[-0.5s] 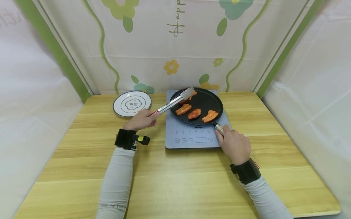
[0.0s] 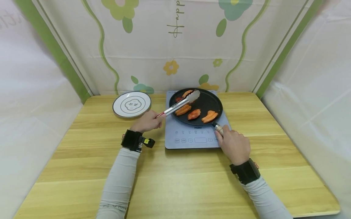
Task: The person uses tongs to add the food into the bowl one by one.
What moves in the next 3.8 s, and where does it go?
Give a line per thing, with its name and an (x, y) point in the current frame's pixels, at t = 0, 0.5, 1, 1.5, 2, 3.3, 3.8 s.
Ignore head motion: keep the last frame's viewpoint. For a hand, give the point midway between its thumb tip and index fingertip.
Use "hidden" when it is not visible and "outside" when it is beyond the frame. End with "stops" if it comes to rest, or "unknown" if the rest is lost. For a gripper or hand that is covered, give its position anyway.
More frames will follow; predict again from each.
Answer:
metal tongs with red handle: (178, 105) (183, 107) (186, 109) (187, 110) (187, 110) (179, 102) (171, 98)
dark red chicken wing: hidden (195, 98) (198, 101) (199, 103) stops
left hand: (161, 122) (167, 124) (170, 125) (172, 125) (172, 125) (164, 119) (157, 116)

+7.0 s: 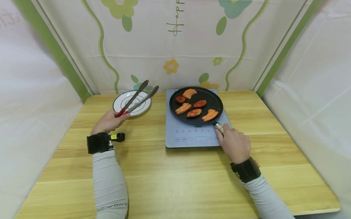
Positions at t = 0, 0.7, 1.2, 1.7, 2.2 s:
metal tongs with red handle: (136, 101) (130, 103) (129, 105) (128, 108) (129, 109)
left hand: (124, 120) (119, 122) (119, 125) stops

